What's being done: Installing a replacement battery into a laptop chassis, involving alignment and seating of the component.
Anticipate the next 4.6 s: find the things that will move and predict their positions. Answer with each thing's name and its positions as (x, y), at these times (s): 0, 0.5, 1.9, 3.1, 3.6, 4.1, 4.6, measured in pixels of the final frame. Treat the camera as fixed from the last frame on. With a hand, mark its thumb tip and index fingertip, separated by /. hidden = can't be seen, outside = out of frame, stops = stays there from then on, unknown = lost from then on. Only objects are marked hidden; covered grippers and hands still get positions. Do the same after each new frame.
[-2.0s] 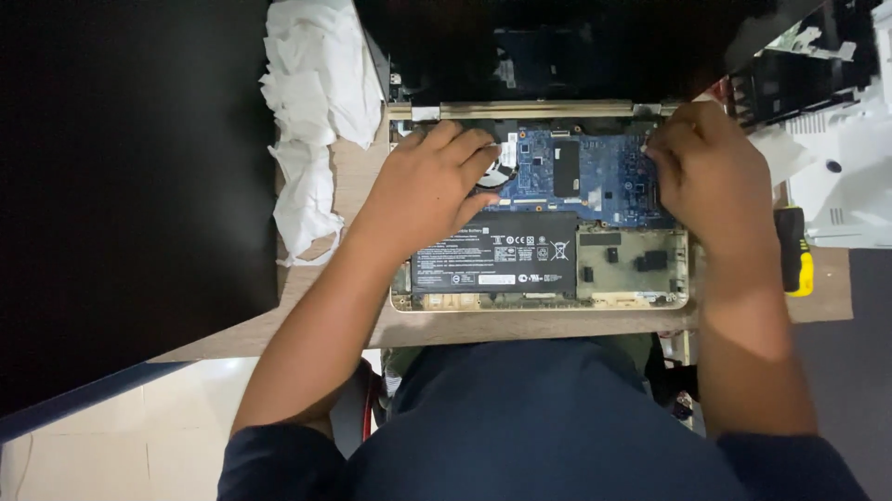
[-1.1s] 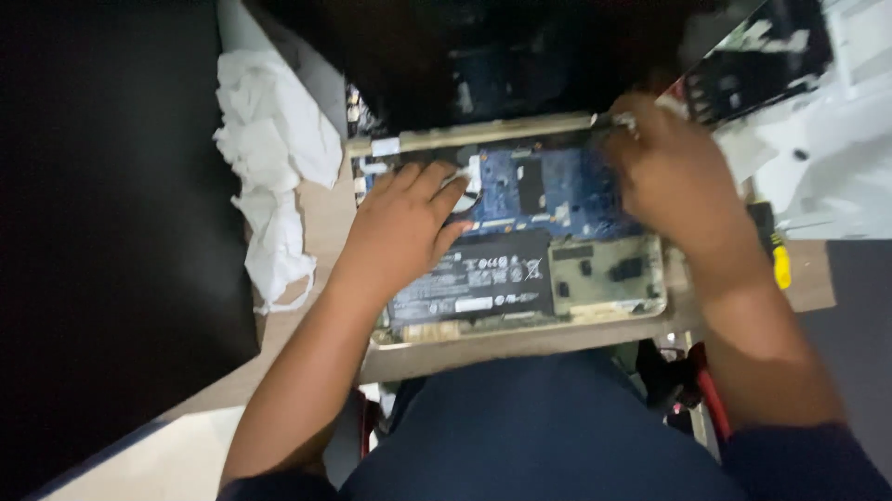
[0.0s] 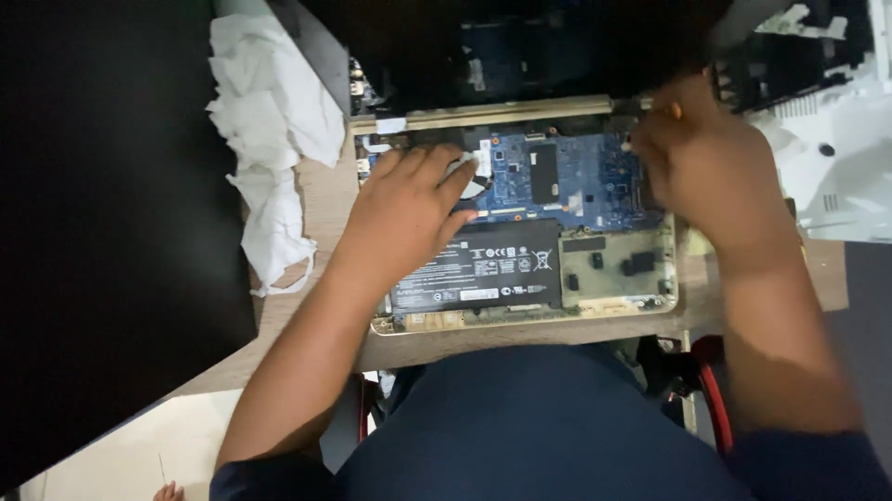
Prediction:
long screwdriver with clear red handle: hidden hidden (714, 159) hidden hidden hidden (767, 161)
left hand: (473, 211)/(469, 161) (476, 210)/(470, 168) (374, 236)/(396, 207) (391, 240)/(422, 205) (412, 236)/(424, 220) (418, 234)/(422, 219) (421, 245)/(427, 222)
right hand: (649, 139)/(653, 141) (626, 147)/(627, 135) (469, 198)/(441, 192) (690, 168)/(695, 162) (703, 137)/(712, 134) (709, 139)/(728, 132) (743, 175)/(755, 164)

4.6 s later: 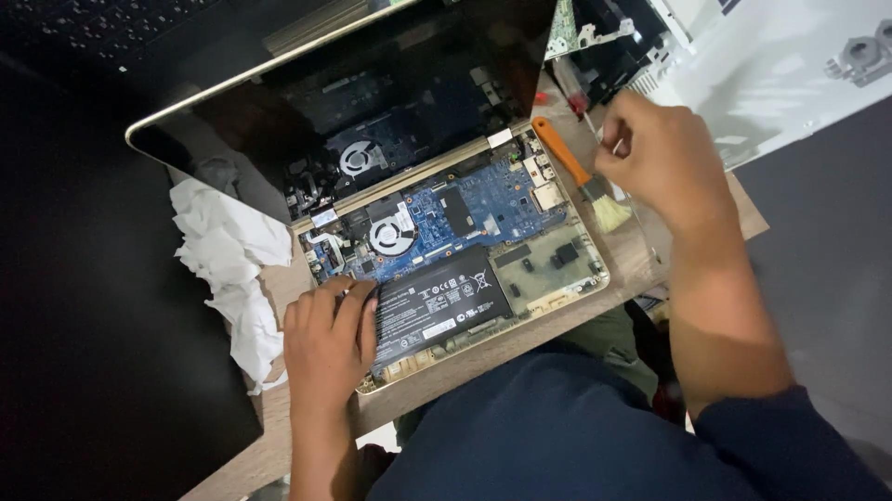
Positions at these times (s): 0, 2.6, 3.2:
long screwdriver with clear red handle: (599, 142) (688, 149) (534, 186)
left hand: (370, 302)/(369, 281) (500, 455)/(472, 476) (407, 392)/(404, 387)
right hand: (608, 156)/(608, 145) (732, 142)/(725, 132) (565, 147)/(613, 95)

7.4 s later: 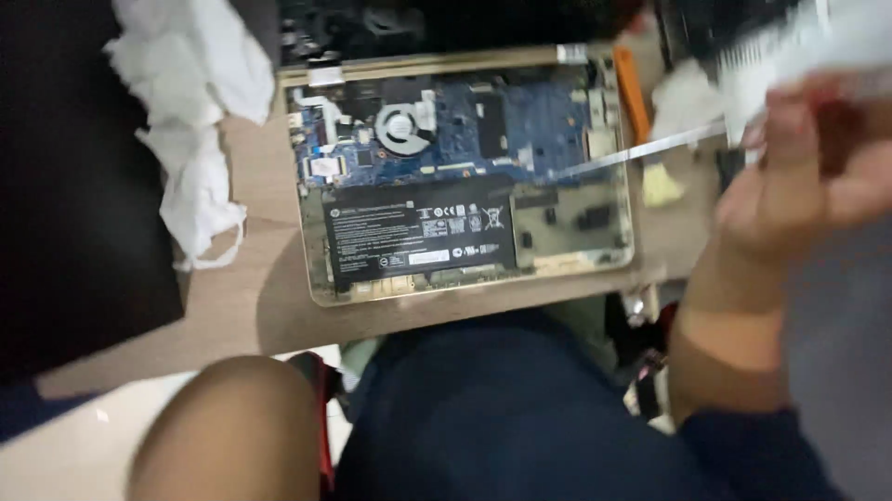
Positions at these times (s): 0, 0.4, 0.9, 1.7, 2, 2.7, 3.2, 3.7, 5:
long screwdriver with clear red handle: (725, 128) (720, 89) (698, 72) (703, 152) (700, 133) (721, 149) (696, 157) (569, 180) (562, 173)
right hand: (791, 105)/(820, 104) (760, 65)/(819, 51) (718, 52)/outside (745, 154)/(727, 125) (706, 121)/(752, 75) (734, 164)/(722, 134) (557, 244)/(532, 168) (456, 222)/(442, 181) (445, 220)/(441, 187)

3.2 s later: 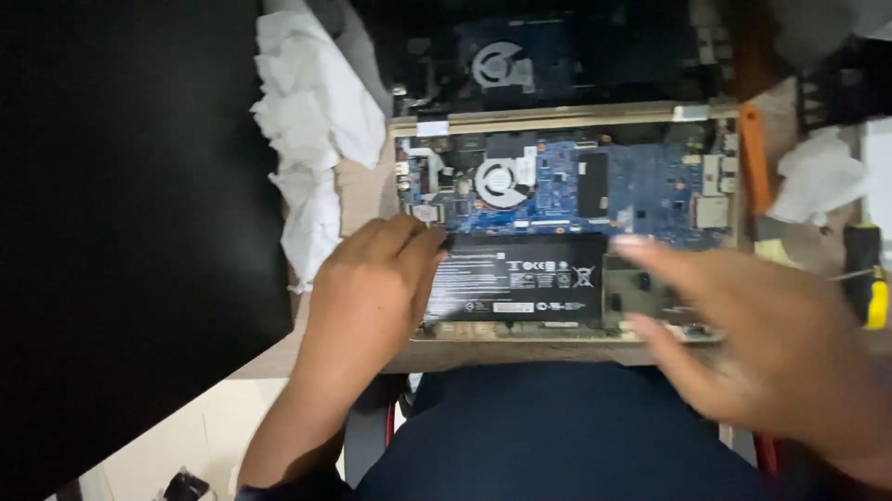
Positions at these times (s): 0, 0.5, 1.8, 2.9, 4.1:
long screwdriver with clear red handle: (829, 278) (666, 251) (661, 246) (676, 257) (732, 253)
left hand: (440, 251)/(440, 236) (454, 257)/(449, 227) (517, 455)/(510, 435) (535, 341)/(527, 320) (418, 256)/(419, 234)
right hand: (648, 328)/(634, 252) (538, 274)/(529, 232) (530, 275)/(529, 241) (532, 267)/(537, 240) (584, 308)/(604, 226)

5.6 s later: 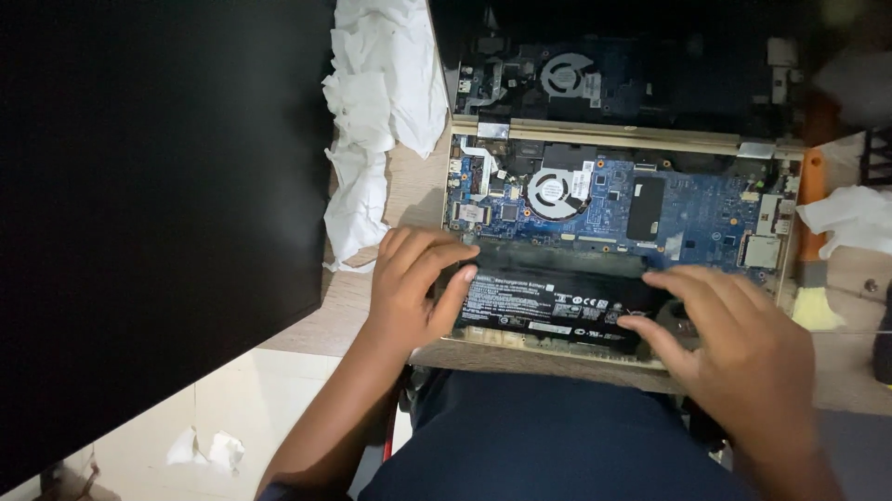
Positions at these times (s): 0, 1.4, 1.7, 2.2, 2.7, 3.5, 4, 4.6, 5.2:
long screwdriver with clear red handle: hidden (766, 290) (754, 278) (751, 281) (747, 286) (675, 236) (674, 219) (677, 225) (663, 205)
left hand: (470, 265)/(474, 251) (476, 252)/(480, 230) (468, 251)/(475, 229) (471, 249)/(475, 232) (474, 251)/(479, 237) (483, 261)/(482, 232) (485, 263)/(483, 239) (490, 269)/(495, 249) (492, 275)/(491, 256)
right hand: (621, 325)/(651, 278) (606, 350)/(621, 249) (612, 353)/(621, 247) (610, 353)/(618, 250) (593, 343)/(610, 250) (535, 239)/(550, 241) (530, 242)/(547, 233) (535, 237)/(546, 234) (545, 237)/(540, 247)

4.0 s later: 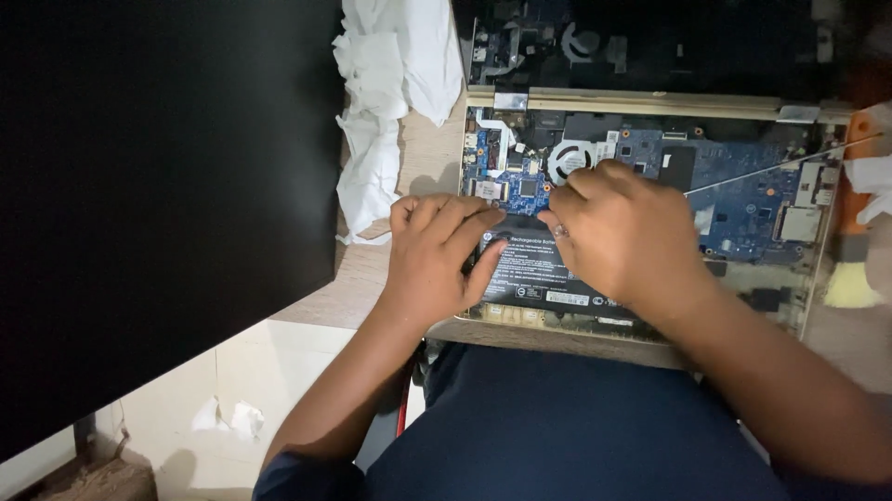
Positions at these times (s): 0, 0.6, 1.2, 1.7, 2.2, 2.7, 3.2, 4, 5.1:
long screwdriver with clear red handle: (705, 189) (708, 196) (694, 174) (696, 160) (695, 179) (694, 178) (683, 152) (678, 146) (687, 229)
left hand: (504, 240)/(501, 214) (508, 246)/(514, 225) (511, 252)/(509, 232) (505, 241)/(487, 223) (504, 243)/(484, 207) (505, 249)/(491, 208) stops
right hand: (549, 217)/(568, 209) (555, 213)/(566, 210) (566, 212)/(561, 222) (566, 212)/(556, 206) (556, 215)/(559, 225) (555, 211)/(551, 213) (541, 221)/(509, 193) (540, 215)/(509, 190) (539, 274)/(528, 234)

